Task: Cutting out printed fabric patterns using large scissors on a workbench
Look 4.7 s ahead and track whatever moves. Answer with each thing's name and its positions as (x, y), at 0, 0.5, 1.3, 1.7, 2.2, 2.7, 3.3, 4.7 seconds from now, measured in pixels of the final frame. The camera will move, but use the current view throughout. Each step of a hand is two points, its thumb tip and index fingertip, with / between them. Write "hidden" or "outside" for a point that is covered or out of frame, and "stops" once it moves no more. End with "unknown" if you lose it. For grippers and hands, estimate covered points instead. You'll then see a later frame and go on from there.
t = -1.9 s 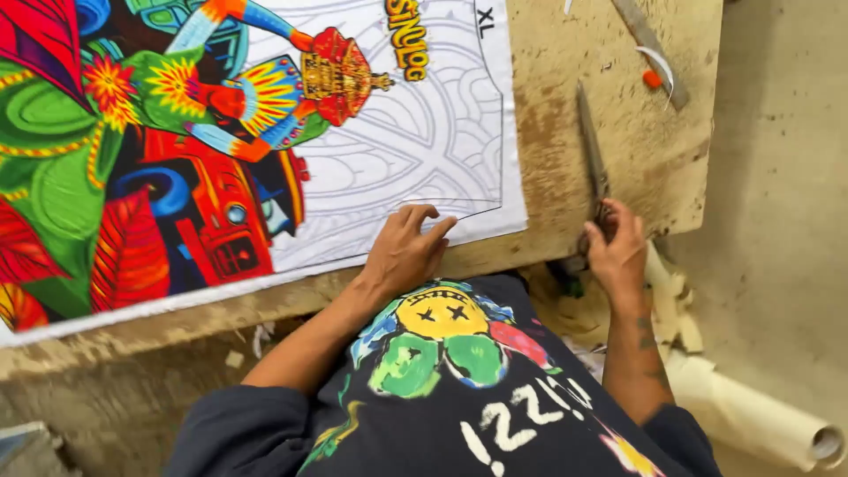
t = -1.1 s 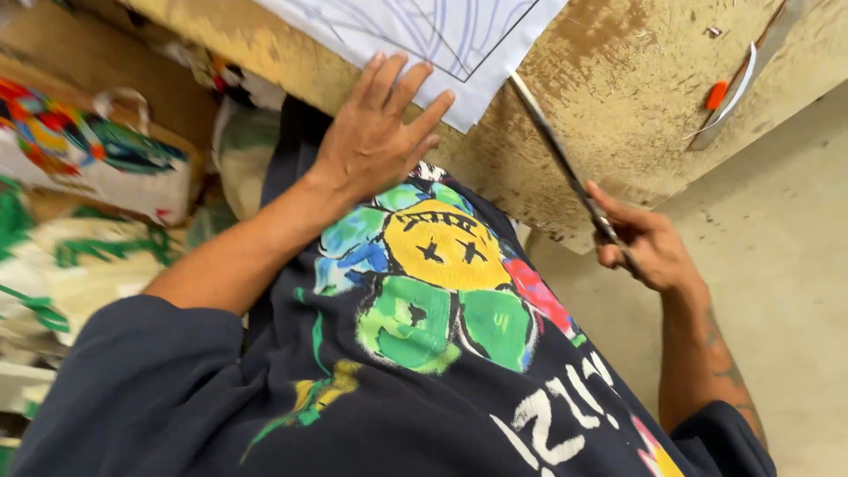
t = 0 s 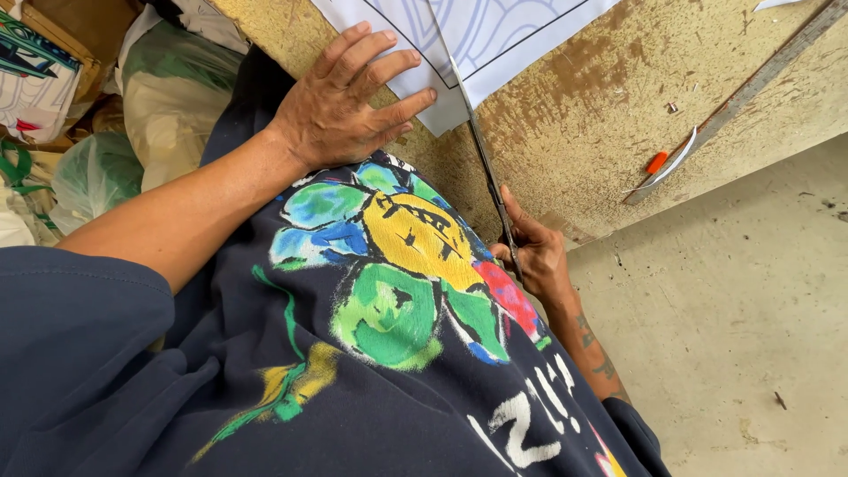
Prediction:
large metal scissors: (488, 170) (481, 144) (478, 121) (476, 96) (494, 61) (522, 52) outside outside
left hand: (413, 114)/(429, 96) (415, 114)/(424, 98) (414, 94)/(418, 66) (405, 78)/(395, 25) (404, 66)/(389, 21) (390, 57)/(389, 23) (386, 58)/(388, 20) (398, 59)/(391, 21)
right hand: (492, 253)/(508, 195) (489, 234)/(499, 171) (488, 215)/(499, 149) (489, 194)/(491, 131) (544, 164)/(514, 124) (560, 147)/(546, 82) (652, 58)/outside outside

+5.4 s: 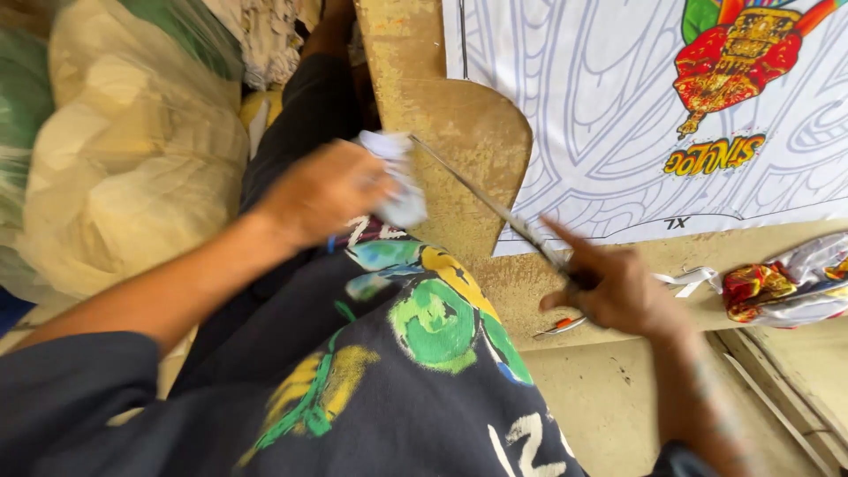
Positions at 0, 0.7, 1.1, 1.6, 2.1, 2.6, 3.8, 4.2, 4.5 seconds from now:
large metal scissors: (517, 225) (485, 161) (480, 149) (469, 130) (469, 93) (466, 42) outside outside outside
long white fabric edge strip: hidden (451, 29) (455, 32) (456, 28) (460, 5) outside hidden hidden hidden
left hand: (398, 192)/(392, 180) (428, 86)/(425, 89) (466, 48)/(460, 67) (457, 54)/(452, 69) (452, 66)/(450, 78) (445, 57)/(430, 69) outside outside outside
right hand: (547, 302)/(545, 233) (487, 255)/(490, 183) (489, 241)/(484, 171) (465, 231)/(475, 162) (453, 188)/(473, 119) (433, 134)/(475, 66) (462, 9)/outside outside outside

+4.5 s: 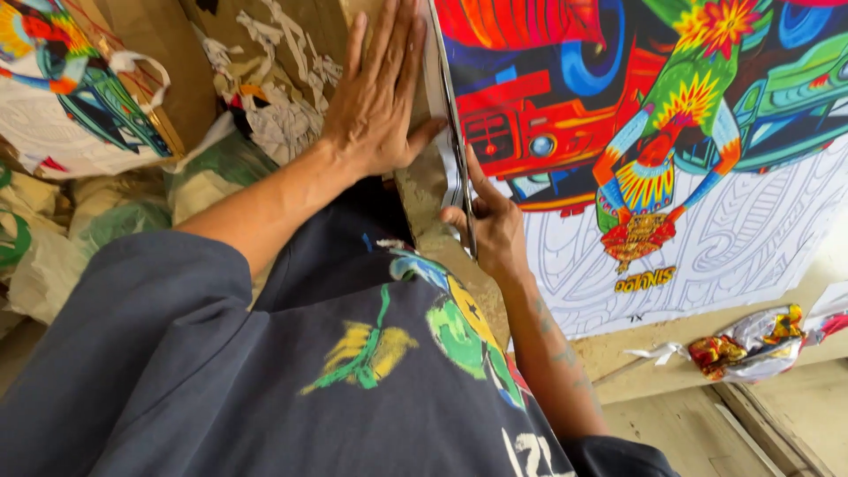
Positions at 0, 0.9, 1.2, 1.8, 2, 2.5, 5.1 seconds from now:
large metal scissors: (458, 143) (450, 82) (445, 58) outside outside outside (221, 52)
left hand: (455, 117)/(423, 24) outside outside outside outside outside unknown
right hand: (443, 212)/(470, 149) (434, 136)/(457, 83) (428, 119)/(454, 63) (410, 20)/outside (399, 11)/outside outside (123, 126)/(217, 96)

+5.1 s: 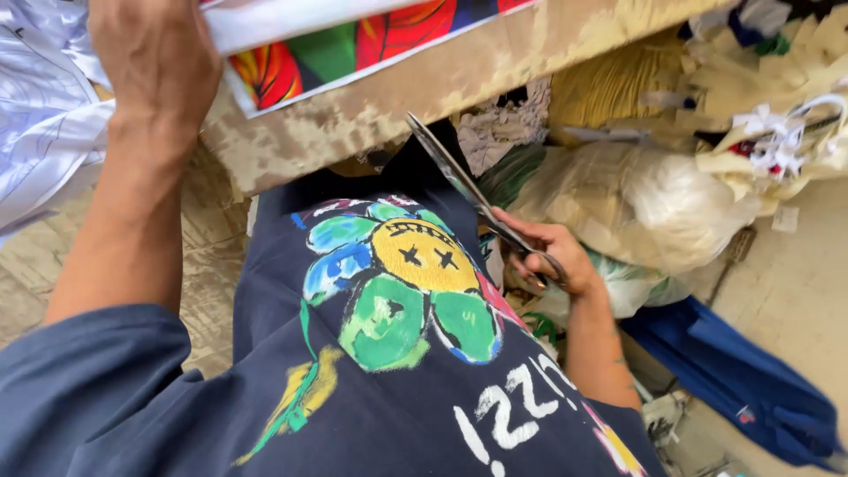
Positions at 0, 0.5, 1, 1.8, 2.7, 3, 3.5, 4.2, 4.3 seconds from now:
large metal scissors: (480, 205) (670, 34) outside outside outside outside outside outside outside
right hand: (533, 261)/(500, 210) (756, 45)/(676, 33) outside outside outside outside outside outside outside

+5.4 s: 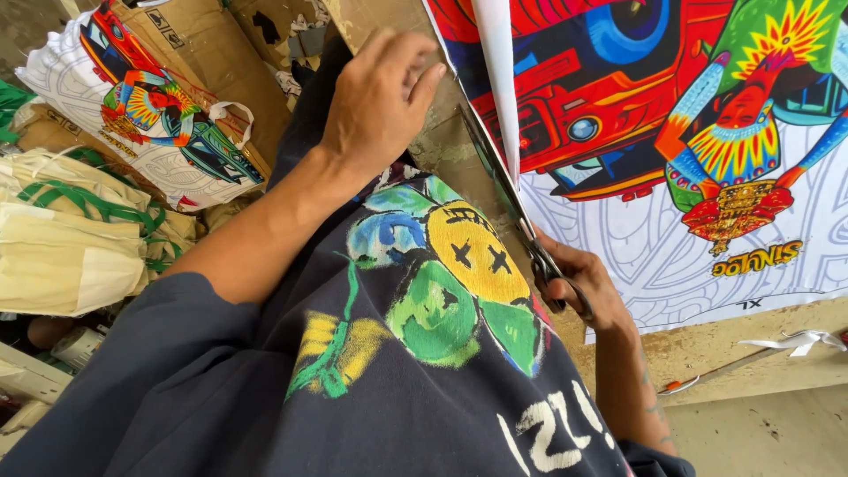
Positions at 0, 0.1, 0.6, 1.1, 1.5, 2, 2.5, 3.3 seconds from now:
large metal scissors: (517, 215) (523, 223) (520, 214) (512, 193) (493, 160) (477, 119) (470, 79) (446, 9)
left hand: (444, 69)/(437, 57) (458, 78)/(449, 47) (444, 63)/(451, 51) (448, 65)/(441, 64) (446, 64)/(439, 65) (437, 66)/(434, 66) (432, 78)/(432, 76) (433, 72)/(441, 69)
right hand: (553, 287)/(522, 227) (556, 298)/(527, 238) (548, 285)/(526, 228) (532, 265)/(518, 204) (501, 226)/(501, 163) (486, 191)/(490, 128) (476, 160)/(483, 97) (444, 83)/(459, 16)

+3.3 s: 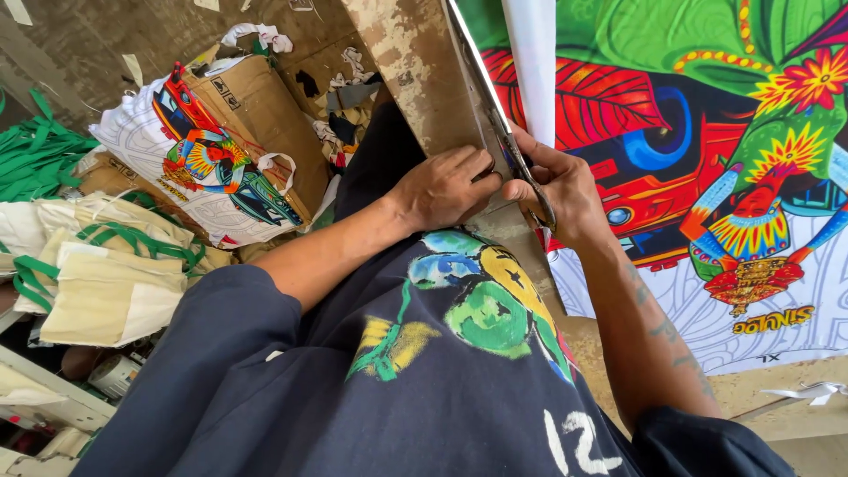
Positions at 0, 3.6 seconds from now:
large metal scissors: (502, 133) outside
left hand: (492, 183)/(498, 180) outside
right hand: (500, 191)/(510, 134) outside

